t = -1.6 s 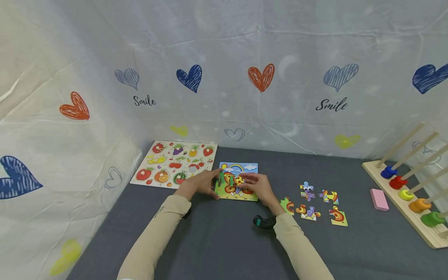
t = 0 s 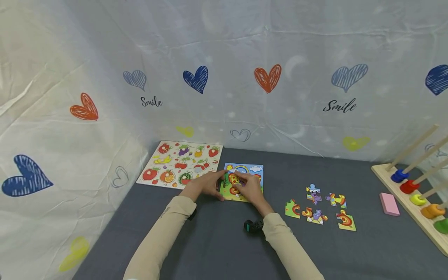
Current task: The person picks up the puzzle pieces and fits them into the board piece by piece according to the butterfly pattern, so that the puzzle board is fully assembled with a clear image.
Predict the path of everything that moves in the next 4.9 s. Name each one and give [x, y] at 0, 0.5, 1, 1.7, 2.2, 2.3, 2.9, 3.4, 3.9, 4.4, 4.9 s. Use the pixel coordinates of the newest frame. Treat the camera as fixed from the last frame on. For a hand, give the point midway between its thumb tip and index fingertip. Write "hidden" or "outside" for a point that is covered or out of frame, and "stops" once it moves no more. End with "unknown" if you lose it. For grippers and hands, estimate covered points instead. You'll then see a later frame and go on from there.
right hand: [232, 178] [232, 178] [240, 175] [285, 178] [304, 188] [308, 189] [321, 192] [318, 193] [315, 192] [313, 194] [312, 190]

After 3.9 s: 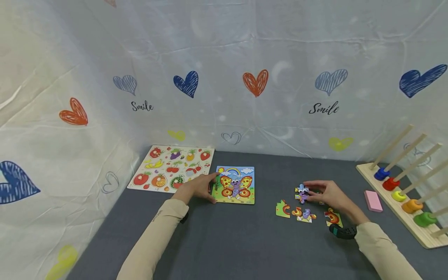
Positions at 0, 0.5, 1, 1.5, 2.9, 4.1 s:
puzzle piece with purple butterfly face: [302, 193] [299, 193] [298, 189] [288, 184] [238, 184] [235, 183]
right hand: [304, 192] [301, 193] [301, 190] [293, 184] [240, 181] [234, 182]

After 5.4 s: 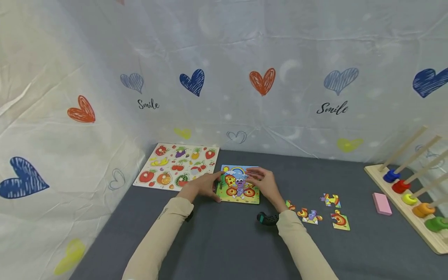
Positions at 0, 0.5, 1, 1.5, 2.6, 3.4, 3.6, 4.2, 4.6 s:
puzzle piece with yellow wing and purple tab: [332, 200] [332, 200] [332, 200] [331, 199] [308, 186] [274, 182] [266, 183] [252, 182] [251, 182]
right hand: [246, 175] [291, 177] [331, 189] [336, 199] [316, 187] [280, 182] [272, 182] [254, 181] [252, 181]

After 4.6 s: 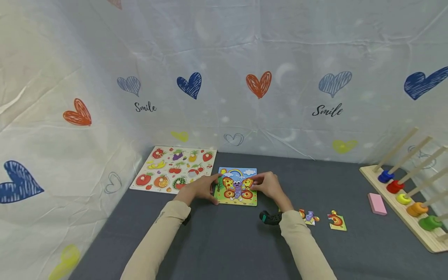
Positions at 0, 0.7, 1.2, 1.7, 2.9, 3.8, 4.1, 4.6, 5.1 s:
green corner puzzle piece with orange wing: [285, 211] [285, 211] [285, 211] [285, 211] [286, 210] [275, 207] [276, 204] [269, 201] [247, 198]
right hand: [249, 183] [248, 180] [248, 182] [270, 182] [286, 211] [276, 207] [278, 205] [271, 202] [250, 196]

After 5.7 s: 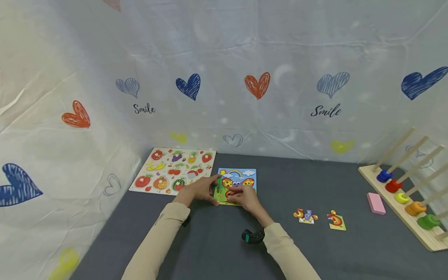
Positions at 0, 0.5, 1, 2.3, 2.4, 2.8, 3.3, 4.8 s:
puzzle piece with purple butterfly tail: [306, 216] [306, 216] [306, 216] [306, 216] [306, 216] [307, 216] [306, 212] [257, 197]
right hand: [226, 194] [223, 194] [224, 192] [295, 212] [302, 213] [305, 215] [304, 212] [254, 196]

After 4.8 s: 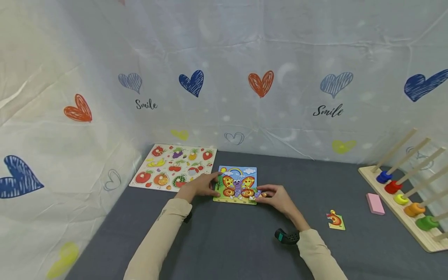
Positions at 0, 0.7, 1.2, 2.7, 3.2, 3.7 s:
puzzle piece with purple butterfly tail: [258, 195] [241, 193] [237, 194] stops
right hand: [255, 194] [237, 193] [232, 192] [249, 185] [309, 196] [341, 210]

